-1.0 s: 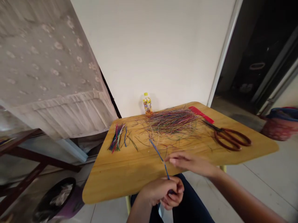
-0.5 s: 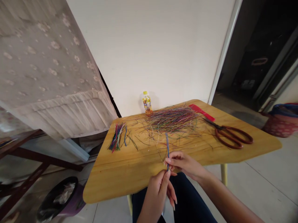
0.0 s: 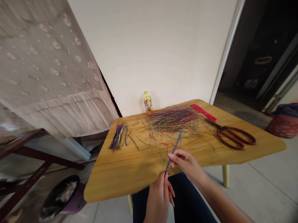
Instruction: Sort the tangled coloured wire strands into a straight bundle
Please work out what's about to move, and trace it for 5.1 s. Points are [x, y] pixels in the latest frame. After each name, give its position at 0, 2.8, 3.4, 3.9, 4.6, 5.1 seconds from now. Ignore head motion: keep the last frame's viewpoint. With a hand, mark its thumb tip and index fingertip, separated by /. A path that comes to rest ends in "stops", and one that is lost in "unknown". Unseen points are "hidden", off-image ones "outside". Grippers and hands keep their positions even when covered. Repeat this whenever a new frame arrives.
blue wire bundle: [172, 157] [124, 134] hidden hidden hidden hidden
left hand: [167, 174]/[173, 175] [123, 131]/[115, 132] [121, 133]/[115, 132] [119, 136]/[114, 135] [122, 132]/[117, 127] [126, 128]/[124, 122]
right hand: [168, 154]/[169, 161] [181, 148]/[178, 152] [180, 145]/[178, 151] [171, 124]/[170, 124] [171, 117]/[168, 117] [183, 109]/[180, 108]

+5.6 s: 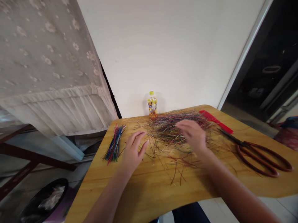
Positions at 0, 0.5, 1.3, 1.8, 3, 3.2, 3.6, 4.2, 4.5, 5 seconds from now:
green wire bundle: hidden [158, 151] [159, 149] [162, 151] [161, 157] [155, 152] [136, 139] [127, 138] [133, 140] [139, 141]
left hand: [147, 142]/[148, 132] [163, 153]/[162, 153] [162, 148]/[159, 152] [167, 150]/[164, 155] [167, 158]/[165, 162] [162, 152]/[165, 156] [140, 135]/[141, 137] [129, 132]/[131, 129] [133, 133]/[137, 132] [142, 138]/[145, 137]
right hand: [184, 127]/[178, 126] [166, 145]/[159, 146] [160, 145]/[157, 146] [165, 137]/[166, 141] [183, 121]/[183, 123] [170, 128]/[171, 130] [143, 128]/[143, 128] [148, 95]/[147, 96] [147, 105]/[148, 106] [144, 122]/[144, 125]

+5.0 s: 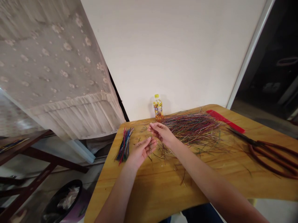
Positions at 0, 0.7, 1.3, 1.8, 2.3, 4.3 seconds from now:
green wire bundle: [148, 142] [150, 145] [131, 140] [131, 139] [131, 140] [147, 142]
left hand: [150, 139]/[153, 139] [153, 145]/[152, 147] [131, 135]/[133, 132] [133, 134]/[134, 133] [135, 135]/[135, 135] [150, 139]/[149, 139]
right hand: [151, 124]/[151, 127] [148, 132]/[148, 138] [148, 149]/[148, 149] [139, 148]/[140, 146] [148, 143]/[148, 144] unknown

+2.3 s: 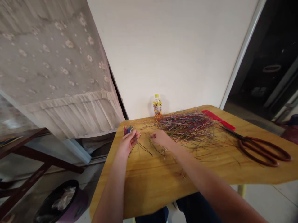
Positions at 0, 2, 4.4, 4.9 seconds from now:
green wire bundle: [133, 136] [148, 138] [152, 140] [149, 138]
left hand: [136, 131]/[137, 131] [151, 135]/[151, 135] [155, 137]/[155, 137] [153, 134]/[153, 135]

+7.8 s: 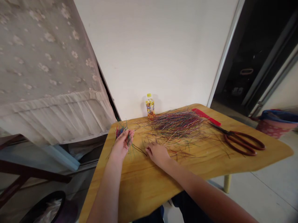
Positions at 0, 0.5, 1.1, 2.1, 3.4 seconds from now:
left hand: [128, 133]/[129, 130] [129, 133]/[130, 130] [132, 132]/[132, 132] [132, 133]/[133, 133] [134, 133]/[135, 133]
right hand: [148, 149]/[147, 150] [158, 133]/[157, 132] [159, 108]/[159, 109] [145, 127]/[146, 125] [156, 103]/[156, 103]

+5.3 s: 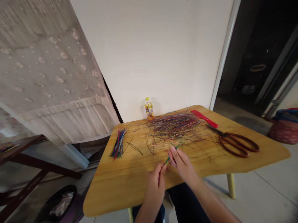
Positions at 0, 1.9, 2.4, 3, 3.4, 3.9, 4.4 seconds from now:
green wire bundle: [168, 160] [201, 172] [190, 176] [181, 171] [179, 192] [154, 171] [155, 173]
right hand: [171, 147]/[172, 161] [206, 165]/[198, 174] [185, 174]/[177, 190] [175, 171]/[179, 192] [177, 198]/[190, 222] [179, 194]/[177, 215] [184, 184]/[182, 194]

